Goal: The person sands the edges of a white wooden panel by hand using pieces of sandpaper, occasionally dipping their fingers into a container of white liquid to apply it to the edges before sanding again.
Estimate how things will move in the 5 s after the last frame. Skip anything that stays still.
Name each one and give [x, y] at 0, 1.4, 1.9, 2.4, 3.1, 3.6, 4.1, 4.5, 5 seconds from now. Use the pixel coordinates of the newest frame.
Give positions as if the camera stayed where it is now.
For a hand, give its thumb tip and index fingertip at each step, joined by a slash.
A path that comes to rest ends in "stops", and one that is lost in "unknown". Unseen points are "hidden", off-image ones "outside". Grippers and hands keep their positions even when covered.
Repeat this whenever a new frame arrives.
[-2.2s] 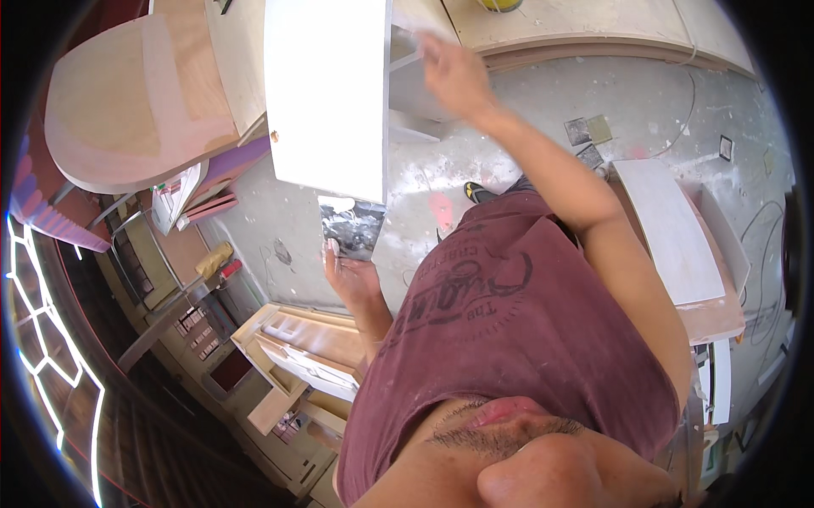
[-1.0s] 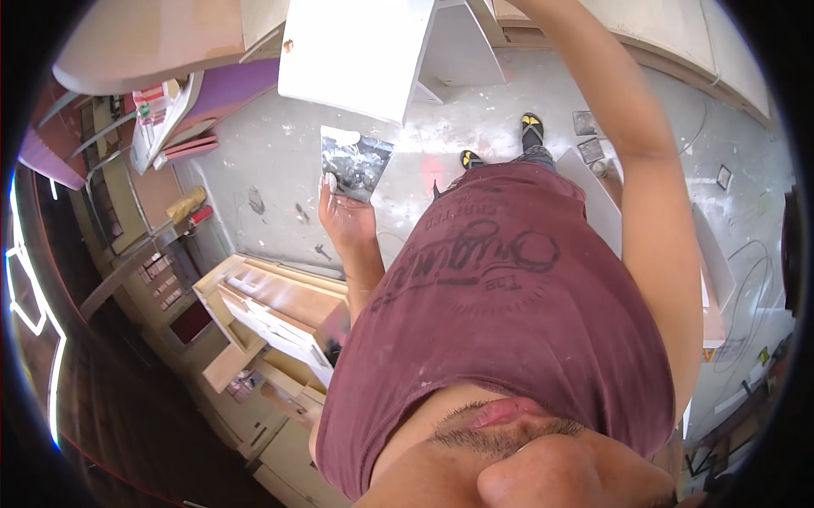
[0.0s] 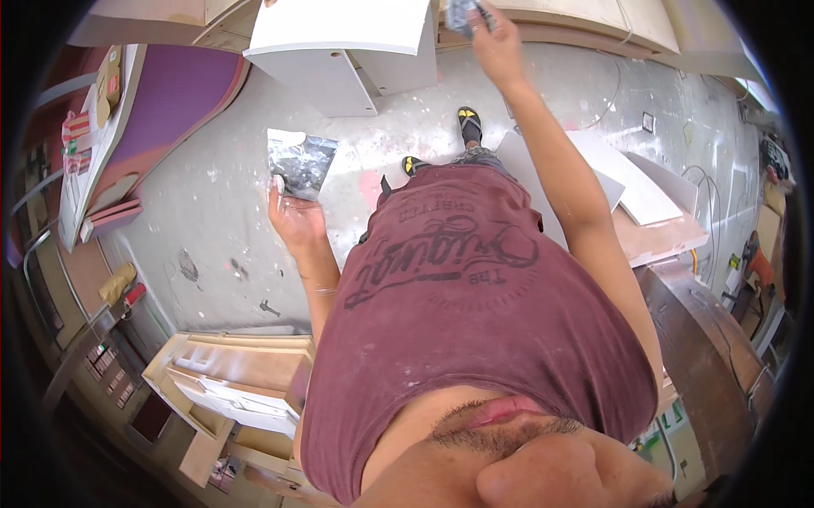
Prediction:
metal putty scraper with blob of white filler: [300, 163] [368, 103] [353, 94] [351, 92] [294, 134] [295, 121] [309, 107] [311, 106] [316, 105]
smeared metal putty scraper: [463, 14] [408, 69] [450, 49] [416, 75] outside hidden hidden hidden outside
left hand: [272, 180]/[278, 169] [340, 112]/[346, 101] [313, 111]/[321, 100] [318, 106]/[334, 87] [265, 149]/[273, 133] [261, 136]/[268, 119] [270, 119]/[280, 100] stops
right hand: [468, 20]/[463, 5] [415, 78]/[408, 58] [467, 35]/[460, 21] [422, 58]/[419, 42] outside outside outside outside outside

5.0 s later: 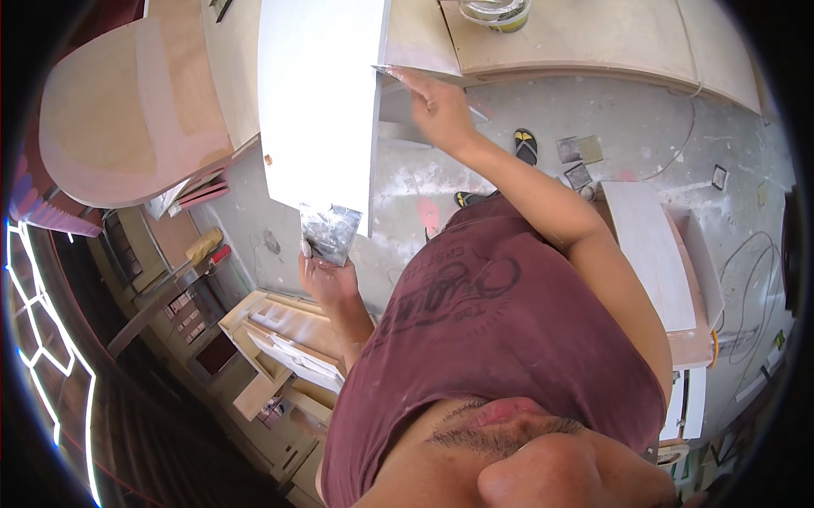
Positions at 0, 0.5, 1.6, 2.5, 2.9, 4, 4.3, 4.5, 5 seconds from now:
metal putty scraper with blob of white filler: [329, 232] [333, 241] [323, 253] [330, 253] [330, 254] [354, 236] [368, 255] [353, 245] [361, 222]
smeared metal putty scraper: [388, 71] [382, 74] [428, 126] [394, 170] [439, 114] [398, 238] [360, 212] [341, 224] [368, 206]
left hand: [302, 248]/[305, 231] [305, 256]/[310, 240] [299, 269]/[304, 255] [308, 264]/[314, 251] [311, 265]/[314, 254] [326, 241]/[330, 229] [338, 251]/[343, 240] [332, 251]/[336, 239] [342, 228]/[352, 210]
right hand: [417, 86]/[398, 61] [409, 99]/[391, 76] [425, 128]/[418, 105] [397, 183]/[393, 163] [448, 110]/[449, 89] [389, 244]/[391, 222] [372, 207]/[362, 187] [350, 220]/[338, 209] [365, 229]/[369, 191]

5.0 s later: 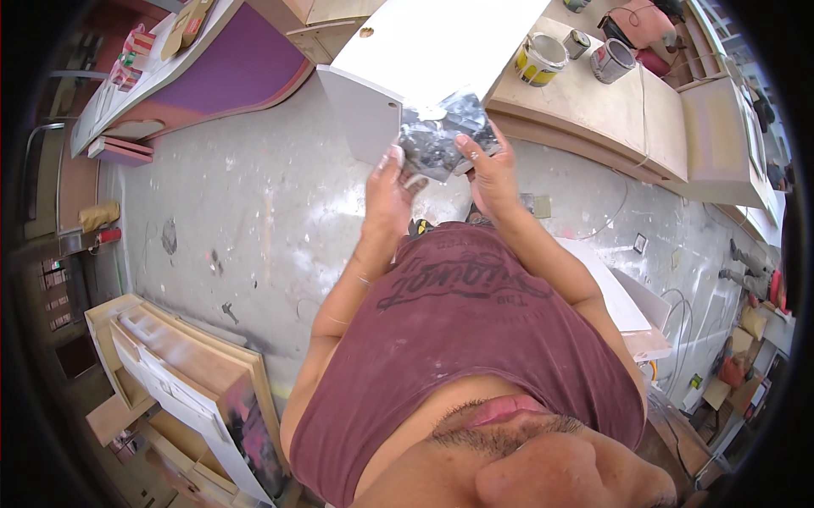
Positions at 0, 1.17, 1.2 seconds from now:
metal putty scraper with blob of white filler: [430, 146] [597, 155] [603, 157]
smeared metal putty scraper: [467, 122] [610, 158] [618, 160]
white wooden panel: [439, 44] [469, 63] [470, 65]
left hand: [395, 149]/[403, 142] [392, 111]/[394, 114] [399, 118]/[400, 121]
right hand: [458, 140]/[463, 115] [608, 169]/[614, 161] [617, 172]/[624, 163]

